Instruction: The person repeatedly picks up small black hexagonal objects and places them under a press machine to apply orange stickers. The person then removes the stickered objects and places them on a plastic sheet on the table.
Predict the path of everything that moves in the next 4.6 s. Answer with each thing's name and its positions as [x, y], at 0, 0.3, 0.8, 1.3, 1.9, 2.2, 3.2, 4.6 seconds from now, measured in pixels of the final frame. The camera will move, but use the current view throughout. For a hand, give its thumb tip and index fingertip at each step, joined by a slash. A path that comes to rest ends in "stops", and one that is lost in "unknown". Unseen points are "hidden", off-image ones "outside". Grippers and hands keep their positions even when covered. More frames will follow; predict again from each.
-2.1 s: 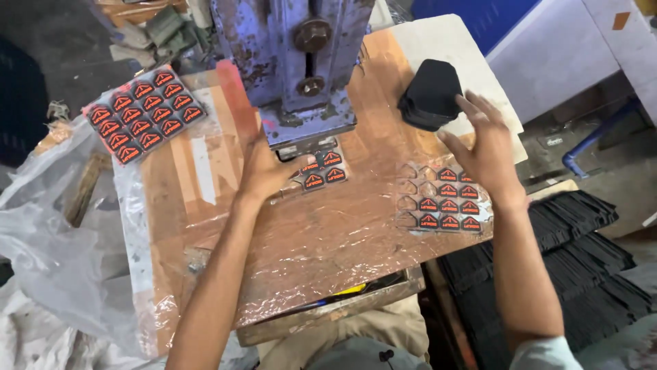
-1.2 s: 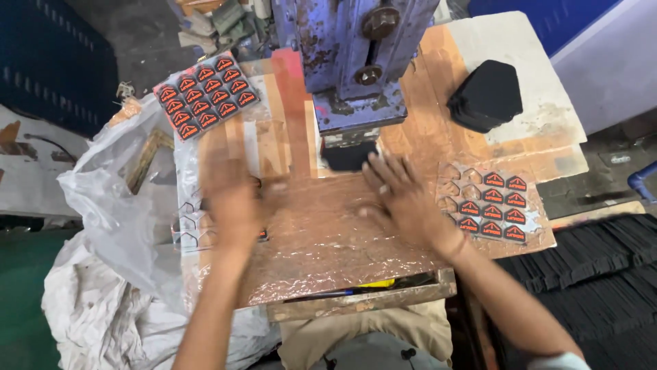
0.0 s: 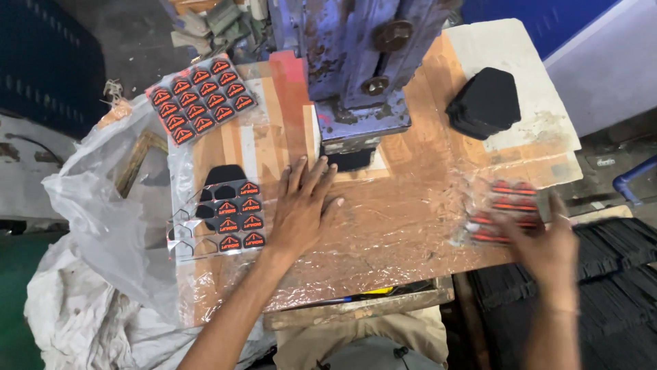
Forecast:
clear sheet of orange logo stickers: [218, 219] [218, 219] [218, 219] [218, 219] [218, 219] [170, 248] [411, 303] [480, 204]
clear sheet of orange logo stickers: [498, 211] [506, 217] [358, 158] [363, 154] [358, 153] [358, 153] [358, 153] [298, 196]
black hexagonal fabric piece: [224, 191] [224, 191] [224, 191] [224, 191] [224, 191] [151, 219] [340, 214] hidden
black hexagonal fabric piece: [350, 157] [350, 157] [350, 157] [350, 157] [350, 157] [350, 157] [350, 157] [277, 190]
left hand: [341, 200]/[332, 166] [341, 201]/[332, 165] [335, 196]/[332, 166] [332, 194]/[332, 163] [285, 200]/[253, 160] [181, 244]/[152, 238] [356, 214]/[350, 201] [290, 204]/[263, 165]
right hand: [497, 221]/[526, 202] [523, 224]/[531, 205] [392, 154]/[394, 128] [394, 149]/[400, 122] [406, 174]/[407, 145] [422, 213]/[421, 192] [426, 263]/[418, 263] [499, 132]/[502, 119]

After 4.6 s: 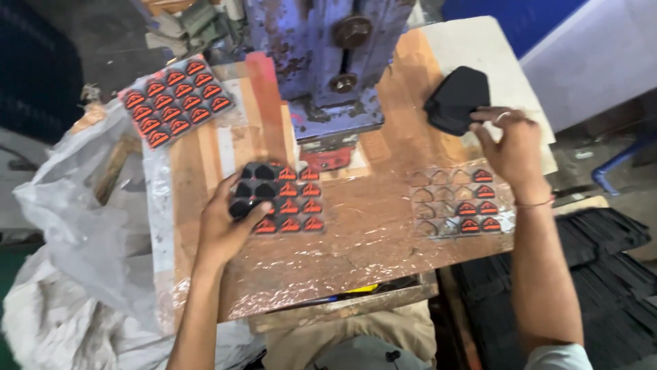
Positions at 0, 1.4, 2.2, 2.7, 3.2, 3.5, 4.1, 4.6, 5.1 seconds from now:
clear sheet of orange logo stickers: [456, 202] [456, 202] [383, 192] [322, 141] [320, 145] stops
clear sheet of orange logo stickers: [279, 198] [202, 212] [202, 212] [202, 212] [202, 212] [202, 212] [202, 212] [305, 233] [346, 303]
black hexagonal fabric piece: [257, 192] [188, 211] [188, 211] [188, 211] [188, 211] [188, 211] [188, 211] [281, 231] [313, 209]
black hexagonal fabric piece: [462, 98] [329, 152] stops
left hand: [270, 206]/[243, 168] [326, 191]/[314, 159] [326, 195]/[317, 163] [327, 196]/[316, 162] [329, 194]/[313, 161] [328, 196]/[314, 162] [207, 217]/[160, 196] [288, 241]/[264, 212] [318, 189]/[310, 211]
right hand: [473, 128]/[475, 116] [348, 187]/[350, 155] [423, 197]/[417, 194] [359, 146]/[358, 135] [358, 149]/[363, 146] [357, 151]/[364, 145] [396, 191]/[394, 173] [334, 234]/[332, 206] [369, 299]/[362, 295]

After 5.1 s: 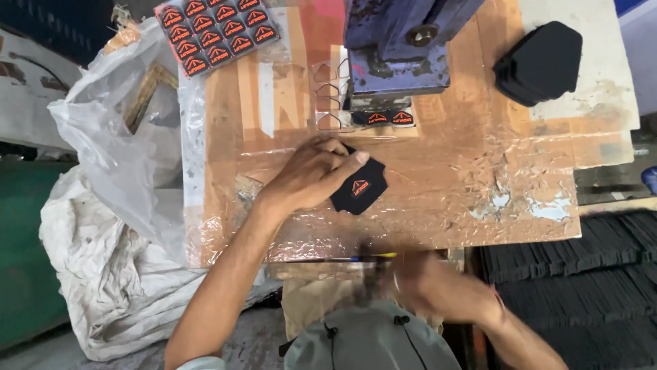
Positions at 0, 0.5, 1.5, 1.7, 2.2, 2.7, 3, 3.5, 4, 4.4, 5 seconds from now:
clear sheet of orange logo stickers: [364, 107] [364, 107] [364, 172] [276, 171] [230, 169] stops
clear sheet of orange logo stickers: [375, 283] [474, 175] [519, 183] [519, 183] [519, 183] [519, 183] [517, 181] [395, 147] [400, 91] [400, 99] [405, 104]
black hexagonal fabric piece: [356, 182] [240, 152] hidden hidden hidden hidden hidden hidden hidden hidden hidden
black hexagonal fabric piece: [374, 116] [374, 116] [366, 164] [273, 165] [229, 162] stops
black hexagonal fabric piece: hidden hidden [569, 65] [518, 81] [387, 120] [391, 117] [386, 114] stops
left hand: [362, 160]/[345, 180] [271, 170]/[271, 148] [337, 189]/[355, 161] [259, 207]/[263, 166] [367, 157]/[357, 112] [367, 160]/[359, 122] [363, 158]/[356, 122] [367, 162]/[367, 133] [368, 160]/[356, 121] [370, 161]/[356, 119] [370, 165]/[357, 124]
right hand: [397, 281]/[390, 276] [502, 176]/[510, 161] [540, 108]/[556, 84] [523, 142]/[515, 127] [383, 170]/[397, 120] [395, 158]/[399, 122] [513, 187]/[555, 165] [444, 175]/[437, 157] [433, 93]/[431, 86] [435, 99]/[435, 76] [433, 100]/[432, 77]

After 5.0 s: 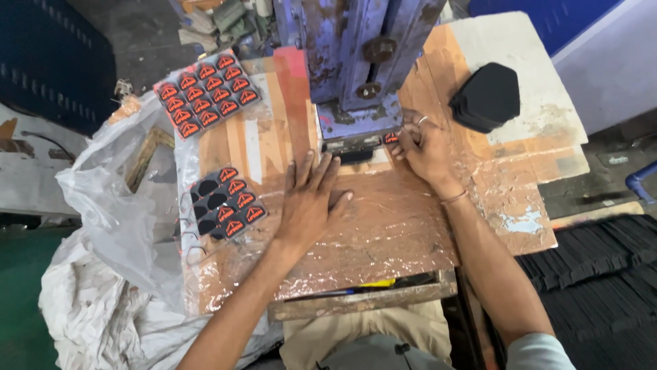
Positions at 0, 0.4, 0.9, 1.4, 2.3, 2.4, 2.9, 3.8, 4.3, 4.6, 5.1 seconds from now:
clear sheet of orange logo stickers: [221, 212] [175, 233] [330, 207] [351, 324] [462, 184] [471, 190] [486, 195] [486, 195] [486, 195] [526, 210] [312, 187]
clear sheet of orange logo stickers: [370, 138] [364, 136] [364, 136] [364, 136] [359, 131] [353, 136] [310, 183] [214, 206] stops
black hexagonal fabric piece: [220, 206] [174, 227] [328, 195] [341, 206] hidden hidden hidden hidden hidden hidden hidden
black hexagonal fabric piece: [355, 155] [355, 155] [355, 155] [355, 155] [341, 144] [335, 148] [293, 199] [202, 224] stops
black hexagonal fabric piece: hidden hidden hidden hidden hidden hidden [490, 95] [351, 148] stops
left hand: [349, 194]/[334, 158] [192, 232]/[167, 212] [320, 202]/[294, 165] [346, 187]/[334, 203] [337, 151]/[304, 105] [347, 146]/[321, 102] [298, 211]/[277, 164] [347, 183]/[336, 146] [344, 185]/[335, 152] [343, 189]/[334, 155] [348, 195]/[334, 158]
right hand: [399, 131]/[396, 111] [427, 189]/[423, 172] [364, 200]/[359, 191] [386, 301]/[382, 299] [502, 184]/[506, 178] [507, 185]/[512, 176] [489, 130]/[498, 108] [369, 184]/[368, 143] [388, 195]/[399, 177] [553, 219]/[562, 213] [355, 187]/[344, 184]

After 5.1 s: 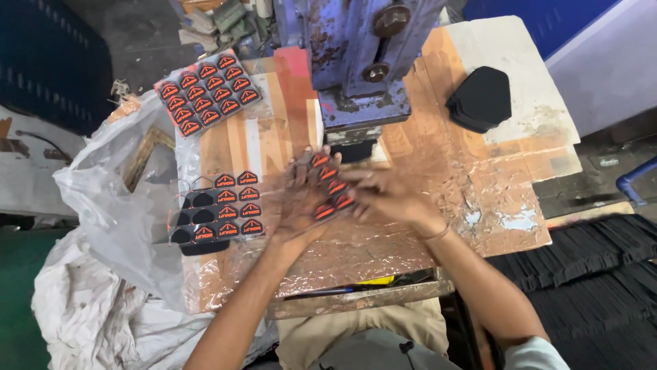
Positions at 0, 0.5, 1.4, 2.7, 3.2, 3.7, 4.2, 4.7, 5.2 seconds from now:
clear sheet of orange logo stickers: [313, 190] [343, 133] [334, 141] [325, 136] [325, 136] [325, 136] [344, 143] [235, 192] [221, 201]
clear sheet of orange logo stickers: [216, 209] [216, 209] [216, 209] [332, 214] [462, 211] [447, 184] [482, 195] stops
black hexagonal fabric piece: [204, 226] [204, 226] [204, 226] [338, 223] [326, 210] [119, 200] hidden hidden hidden
black hexagonal fabric piece: [352, 151] [352, 151] [352, 151] [352, 151] [352, 151] [352, 151] [343, 156] [237, 207] [224, 215]
black hexagonal fabric piece: hidden hidden hidden hidden hidden hidden [480, 105] [409, 169] [351, 150]
left hand: [349, 198]/[335, 162] [346, 190]/[326, 153] [347, 192]/[330, 156] [319, 180]/[319, 194] [371, 228]/[357, 210] [288, 179]/[258, 143] [345, 160]/[319, 112] [237, 234]/[198, 183] [345, 183]/[331, 146]
right hand: [356, 190]/[345, 187] [382, 138]/[380, 143] [380, 140]/[381, 139] [360, 199]/[353, 187] [480, 227]/[479, 220] [485, 185]/[491, 176] [484, 146]/[500, 117] [430, 216]/[425, 203] [361, 196]/[367, 152]

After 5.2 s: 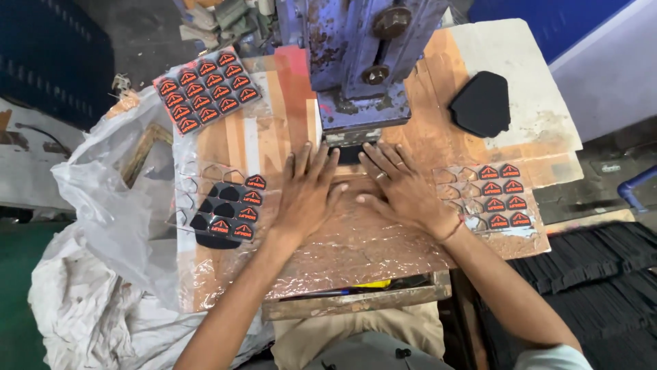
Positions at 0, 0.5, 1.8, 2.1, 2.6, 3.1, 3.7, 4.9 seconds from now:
clear sheet of orange logo stickers: [219, 202] [219, 202] [219, 202] [219, 202] [219, 202] [183, 227] [313, 220] [456, 188]
clear sheet of orange logo stickers: [480, 198] [480, 198] [341, 171] [343, 172] [347, 173] [342, 162] [342, 162] [334, 167]
black hexagonal fabric piece: [221, 217] [221, 217] [221, 217] [221, 217] [221, 217] [183, 247] [324, 219] hidden
black hexagonal fabric piece: [349, 153] [349, 151] [349, 153] [349, 153] [349, 153] [349, 153] [349, 153] [333, 145]
left hand: [343, 186]/[329, 148] [343, 190]/[332, 156] [329, 189]/[331, 157] [330, 188]/[330, 157] [329, 193]/[326, 162] [186, 246]/[157, 220] [306, 186]/[318, 194] [339, 149]/[312, 109]
right hand: [359, 199]/[365, 155] [367, 185]/[369, 155] [380, 167]/[382, 141] [380, 168]/[384, 141] [383, 171]/[386, 147] [393, 232]/[391, 207] [347, 202]/[342, 195] [494, 195]/[498, 186]

